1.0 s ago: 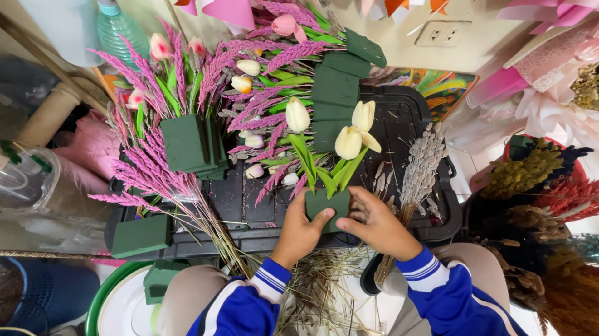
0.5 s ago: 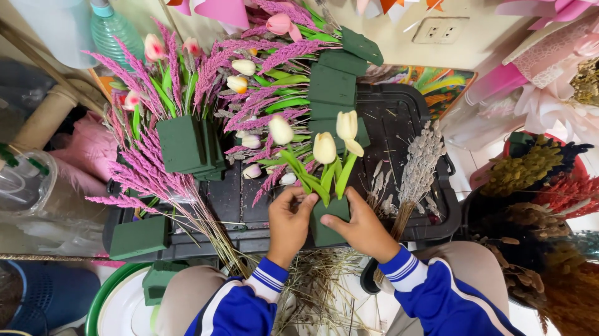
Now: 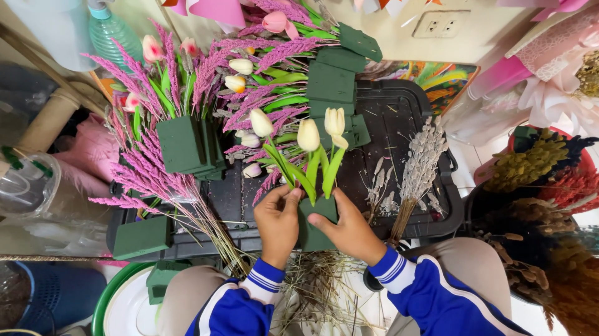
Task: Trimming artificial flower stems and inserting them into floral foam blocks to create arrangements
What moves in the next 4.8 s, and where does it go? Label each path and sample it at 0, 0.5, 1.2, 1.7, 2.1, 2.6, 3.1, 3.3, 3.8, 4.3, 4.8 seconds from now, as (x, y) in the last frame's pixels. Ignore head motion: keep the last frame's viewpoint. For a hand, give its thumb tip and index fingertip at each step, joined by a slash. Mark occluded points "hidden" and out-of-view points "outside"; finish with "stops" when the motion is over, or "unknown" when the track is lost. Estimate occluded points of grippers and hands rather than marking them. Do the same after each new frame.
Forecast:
green floral foam block: (317, 224) (319, 223) (315, 237) (316, 238) (322, 233) (330, 226) (331, 223) (332, 222) (330, 223) (331, 226) (334, 219)
cream artificial tulip: (274, 151) (273, 146) (234, 140) (240, 142) (262, 140) (291, 147) (291, 149) (293, 151) (293, 151) (299, 151) (309, 142)
cream tulip with drooping petal: (334, 149) (331, 146) (321, 161) (322, 162) (334, 156) (347, 147) (352, 146) (352, 146) (351, 150) (352, 152) (362, 143)
short cream artificial tulip: (310, 159) (307, 154) (302, 175) (302, 180) (314, 170) (328, 158) (330, 159) (331, 160) (328, 164) (330, 165) (342, 154)
left hand: (297, 190)/(299, 185) (298, 184)/(299, 180) (258, 167)/(262, 162) (264, 167)/(267, 160) (284, 177)/(288, 169) (307, 188)/(312, 181) (310, 194)/(308, 189) (313, 194)/(310, 191) (309, 193)/(308, 195) (313, 194)/(313, 196) (315, 198)/(311, 180)
right hand: (308, 210)/(313, 193) (310, 202)/(313, 203) (306, 225)/(310, 224) (309, 229)/(309, 226) (314, 218)/(315, 217) (324, 210)/(323, 209) (326, 208)/(325, 207) (326, 208)/(323, 206) (324, 211)/(323, 210) (325, 211)/(326, 213) (331, 202)/(330, 200)

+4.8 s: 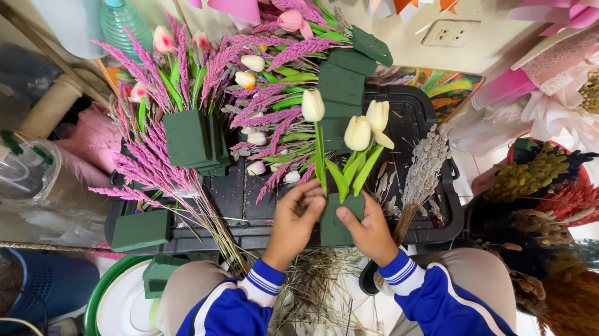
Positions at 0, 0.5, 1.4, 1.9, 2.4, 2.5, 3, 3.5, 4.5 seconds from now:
cream artificial tulip: (318, 142) (324, 156) (331, 155) (322, 153) (311, 149) (318, 151) (318, 152) (317, 152) (342, 163)
cream tulip with drooping petal: (373, 146) (376, 164) (385, 158) (380, 153) (361, 143) (367, 147) (368, 148) (370, 150) (397, 171)
short cream artificial tulip: (352, 156) (353, 173) (362, 177) (357, 171) (345, 161) (352, 164) (351, 167) (349, 169) (371, 192)
left hand: (322, 199)/(319, 180) (337, 220)/(338, 201) (342, 222)/(342, 204) (334, 218)/(333, 199) (330, 212)/(326, 194) (331, 214)/(329, 196) (333, 213)/(332, 196) (333, 214)/(333, 195) (343, 224)/(346, 206)
right hand: (338, 203)/(337, 201) (362, 189)/(351, 188) (375, 176)/(363, 169) (377, 183)/(363, 182) (351, 197)/(349, 188) (347, 198)/(345, 194) (344, 200)/(349, 202) (345, 200)/(343, 204) (411, 152)/(406, 145)

